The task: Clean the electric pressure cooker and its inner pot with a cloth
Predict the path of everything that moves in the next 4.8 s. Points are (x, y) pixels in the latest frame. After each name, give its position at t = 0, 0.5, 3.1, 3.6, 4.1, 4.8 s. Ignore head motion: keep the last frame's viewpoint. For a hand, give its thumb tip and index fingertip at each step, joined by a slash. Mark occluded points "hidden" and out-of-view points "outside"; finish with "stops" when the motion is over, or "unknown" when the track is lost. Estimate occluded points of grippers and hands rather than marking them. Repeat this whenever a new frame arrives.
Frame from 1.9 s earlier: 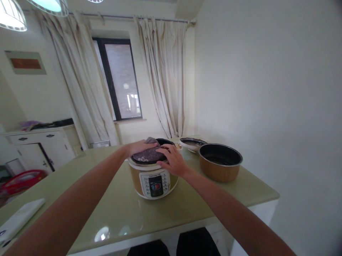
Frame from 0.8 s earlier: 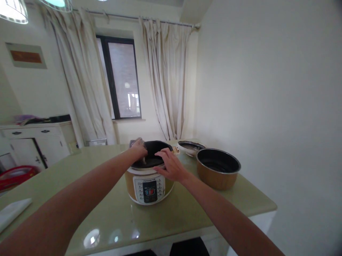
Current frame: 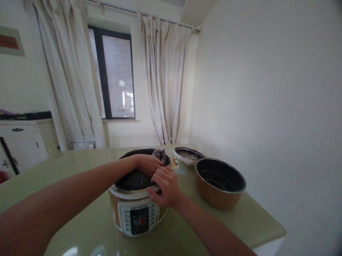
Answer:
gray-purple patterned cloth: (159, 156) (130, 155) (127, 170) (133, 176) (129, 176) (161, 159)
left hand: (155, 174)/(150, 181) (139, 168)/(141, 168) (124, 179)/(131, 171) (149, 181)/(141, 185) (134, 189)/(133, 184) (161, 166)/(156, 158)
right hand: (146, 189)/(152, 186) (147, 187)/(153, 185) (148, 186)/(152, 185) (149, 186)/(152, 180) (149, 187)/(152, 180) (153, 186)/(152, 184)

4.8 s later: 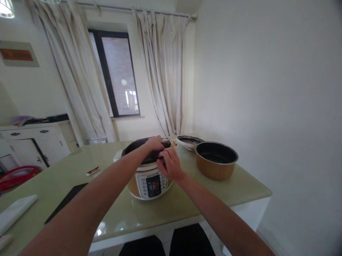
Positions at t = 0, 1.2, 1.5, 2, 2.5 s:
gray-purple patterned cloth: (165, 144) (164, 146) (164, 144) (147, 151) (144, 157)
left hand: (165, 149)/(161, 143) (162, 154)/(162, 152) (163, 149)/(159, 140) (147, 151)/(150, 148) (151, 160)/(146, 162)

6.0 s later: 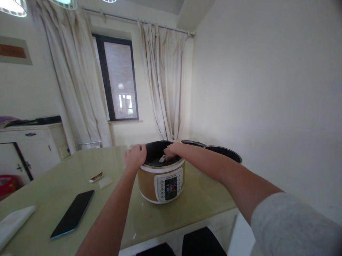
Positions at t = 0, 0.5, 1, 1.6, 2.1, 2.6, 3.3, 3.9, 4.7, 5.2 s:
gray-purple patterned cloth: hidden (161, 159) (157, 157) (155, 157) (165, 155) (148, 155) (153, 143) (156, 156) (158, 161) (161, 146)
left hand: (143, 146)/(144, 150) (143, 143)/(144, 148) (139, 138)/(145, 145) (138, 141)/(142, 150) (140, 142)/(145, 150) (147, 152)/(144, 151) (141, 149)/(140, 144) (155, 146)/(157, 144) (167, 166)/(168, 165) (164, 148)/(166, 143)

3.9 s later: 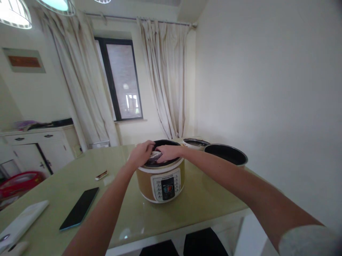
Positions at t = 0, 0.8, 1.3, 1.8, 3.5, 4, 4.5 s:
gray-purple patterned cloth: (154, 155) (156, 160) (161, 144) (153, 159) (156, 154) (156, 158) hidden
left hand: (152, 145)/(156, 143) (165, 166)/(167, 164) (164, 147)/(166, 141) (164, 160)/(165, 156) (163, 156)/(162, 149) (167, 163)/(164, 160) unknown
right hand: (156, 162)/(154, 154) (177, 159)/(174, 150) (176, 161)/(175, 155) stops

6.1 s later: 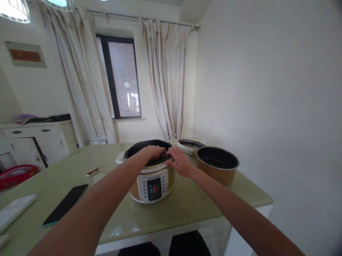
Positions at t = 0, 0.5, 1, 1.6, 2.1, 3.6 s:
gray-purple patterned cloth: (162, 155) (139, 159) (145, 159) (163, 149) (145, 159) hidden
left hand: (160, 159)/(163, 154) (138, 161)/(147, 163) (141, 167)/(143, 167) (162, 151)/(160, 149) (150, 165)/(149, 160) unknown

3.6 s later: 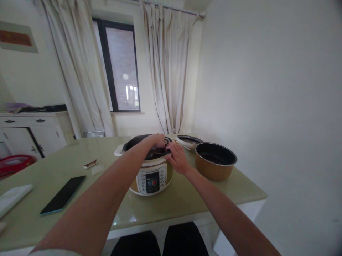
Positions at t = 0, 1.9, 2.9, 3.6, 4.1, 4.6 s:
gray-purple patterned cloth: hidden (165, 132) (148, 150) (124, 144) (158, 144) (140, 152)
right hand: (165, 155)/(164, 151) (165, 155)/(164, 151) (144, 163)/(140, 136) (122, 141)/(126, 136) (162, 145)/(158, 145) (135, 155)/(134, 154)

